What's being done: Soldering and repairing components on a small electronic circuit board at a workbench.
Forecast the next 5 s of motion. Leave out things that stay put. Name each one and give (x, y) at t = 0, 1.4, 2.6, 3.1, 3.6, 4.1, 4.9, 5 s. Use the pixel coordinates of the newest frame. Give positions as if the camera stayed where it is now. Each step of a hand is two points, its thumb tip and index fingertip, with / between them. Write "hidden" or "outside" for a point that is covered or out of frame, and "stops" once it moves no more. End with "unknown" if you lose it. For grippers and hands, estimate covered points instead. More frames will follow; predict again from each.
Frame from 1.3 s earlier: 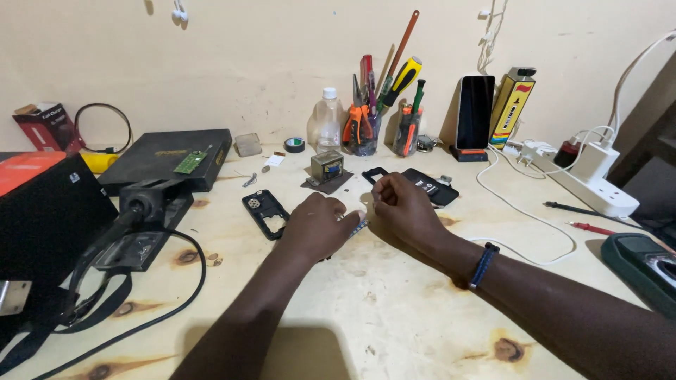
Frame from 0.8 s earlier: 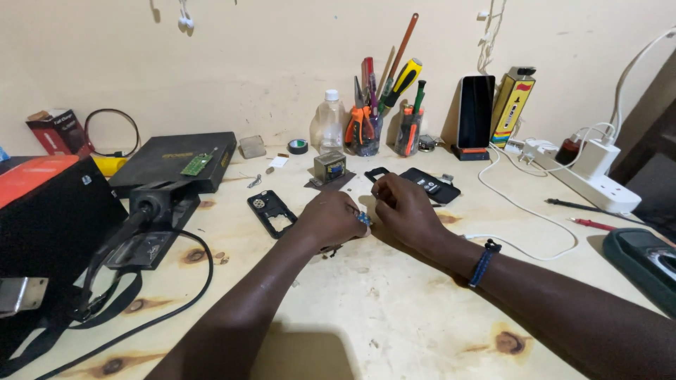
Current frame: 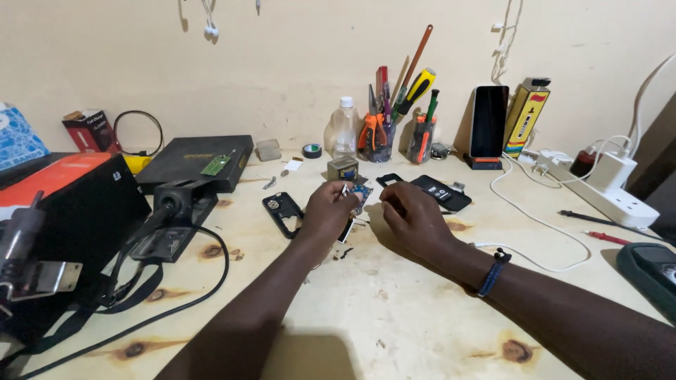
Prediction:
left hand: (362, 198)/(355, 187) (366, 212)/(360, 195) stops
right hand: (385, 205)/(381, 196) (378, 211)/(373, 203) (380, 212)/(369, 204) (380, 212)/(369, 203) (380, 217)/(368, 211) (383, 213)/(371, 205) stops

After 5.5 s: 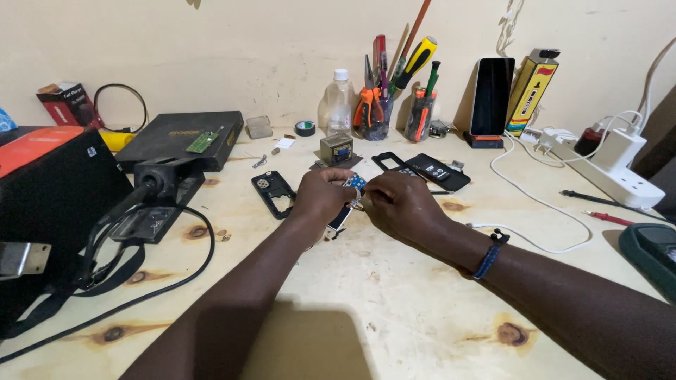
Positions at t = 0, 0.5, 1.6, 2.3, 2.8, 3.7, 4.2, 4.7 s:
left hand: (360, 193)/(352, 177) (358, 191)/(349, 175) (360, 214)/(355, 173) (356, 206)/(357, 187) (354, 192)/(351, 185) (333, 168)/(331, 155) (354, 198)/(358, 185) (341, 188)/(343, 183)
right hand: (376, 192)/(363, 187) (382, 184)/(373, 175) (376, 203)/(360, 165) (379, 203)/(369, 165) stops

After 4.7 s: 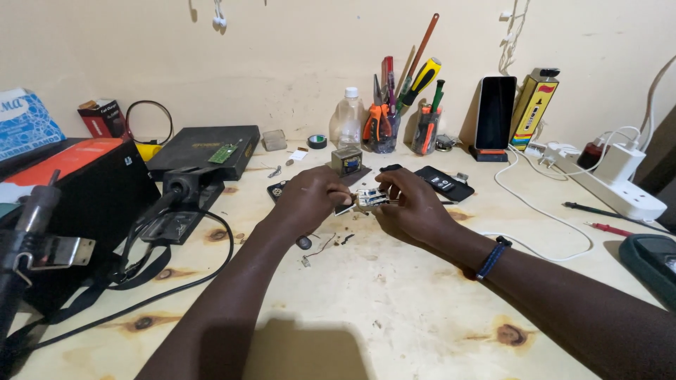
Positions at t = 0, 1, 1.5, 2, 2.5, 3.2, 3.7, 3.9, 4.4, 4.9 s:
left hand: (348, 196)/(350, 192) (330, 189)/(342, 177) (351, 200)/(354, 191) (335, 188)/(338, 184) (333, 190)/(337, 176) (351, 212)/(355, 181) (354, 202)/(362, 186) (351, 202)/(361, 192) (354, 206)/(355, 198) (353, 201)/(356, 202)
right hand: (382, 208)/(378, 178) (381, 209)/(378, 179) (380, 210)/(376, 180) (382, 209)/(377, 179) (382, 210)/(378, 179) (380, 209)/(376, 181) (378, 195)/(374, 185) (381, 191)/(378, 185) (383, 188)/(376, 182) (385, 185)/(379, 180)

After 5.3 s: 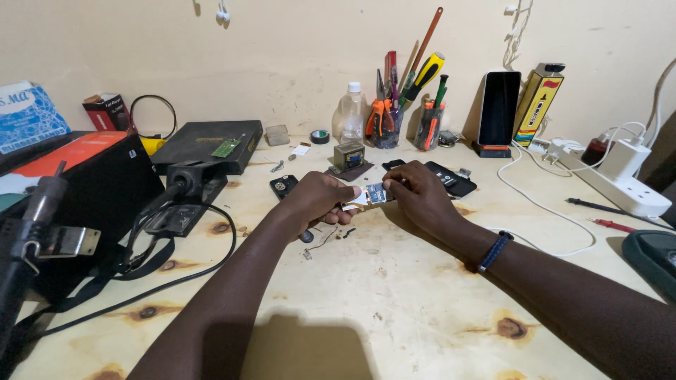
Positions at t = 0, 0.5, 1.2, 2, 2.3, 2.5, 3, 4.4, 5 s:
small blue circuit board with attached screen: (372, 194) (372, 196) (369, 203) (375, 203) (356, 211) (359, 210) (366, 206) (375, 207) (375, 207)
black corded soldering iron: (166, 197) (166, 197) (166, 197) (166, 197) (166, 197) (163, 196) (220, 62) (400, 135) (398, 129)
left hand: (357, 191)/(356, 200) (354, 193)/(350, 203) (346, 196)/(339, 208) (356, 180)/(336, 200) (351, 185)/(332, 199) (348, 184)/(331, 196) (347, 178)/(338, 183) (356, 204)/(351, 201) (350, 206)/(348, 214)
right hand: (391, 178)/(386, 175) (388, 182)/(384, 178) (389, 190)/(379, 184) (388, 167)/(382, 160) (266, 149)/(260, 139) (184, 208)/(153, 171) (199, 35)/(211, 53) (381, 134)/(389, 138) (383, 118)/(387, 124)

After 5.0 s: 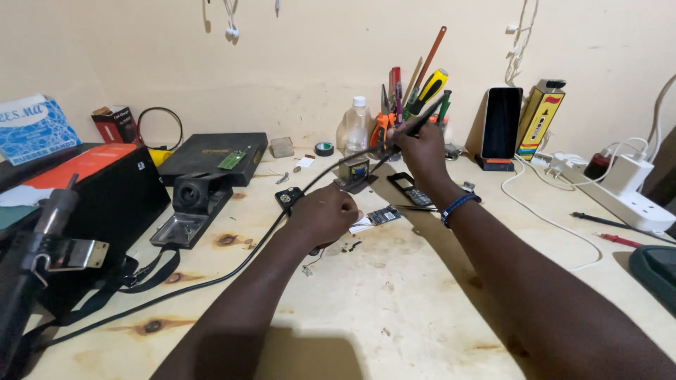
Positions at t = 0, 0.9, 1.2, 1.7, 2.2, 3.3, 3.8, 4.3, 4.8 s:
small blue circuit board with attached screen: (378, 217) (371, 214) (360, 208) (364, 205) stops
black corded soldering iron: (401, 140) (409, 200) (396, 219) (393, 230) (389, 234) stops
left hand: (355, 216)/(352, 225) (356, 220)/(354, 205) (350, 215)/(351, 200) (349, 213)/(353, 195) stops
right hand: (387, 130)/(390, 136) (392, 200)/(400, 192) (377, 218)/(381, 212) (379, 231)/(381, 225) (378, 238)/(384, 238) (378, 241)/(385, 245) stops

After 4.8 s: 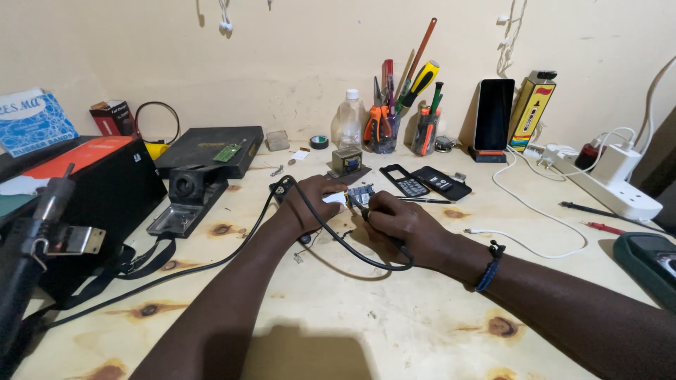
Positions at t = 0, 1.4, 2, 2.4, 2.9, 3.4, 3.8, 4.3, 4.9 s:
black corded soldering iron: (378, 224) (378, 224) (377, 225) (378, 224) (378, 226) (380, 224) (404, 181) (384, 146) (392, 137)
left hand: (344, 204)/(348, 185) (343, 206)/(345, 187) (341, 205)/(344, 186) (343, 204)/(344, 186) (342, 205)/(344, 188) (341, 204)/(346, 184) (355, 205)/(337, 215) (334, 183)/(348, 181) (325, 186)/(336, 186)
right hand: (367, 227)/(374, 232) (367, 228)/(370, 232) (369, 227)/(375, 233) (368, 228)/(374, 231) (370, 232)/(373, 234) (371, 230)/(376, 232) (387, 184)/(397, 174) (379, 147)/(381, 140) (373, 147)/(379, 139)

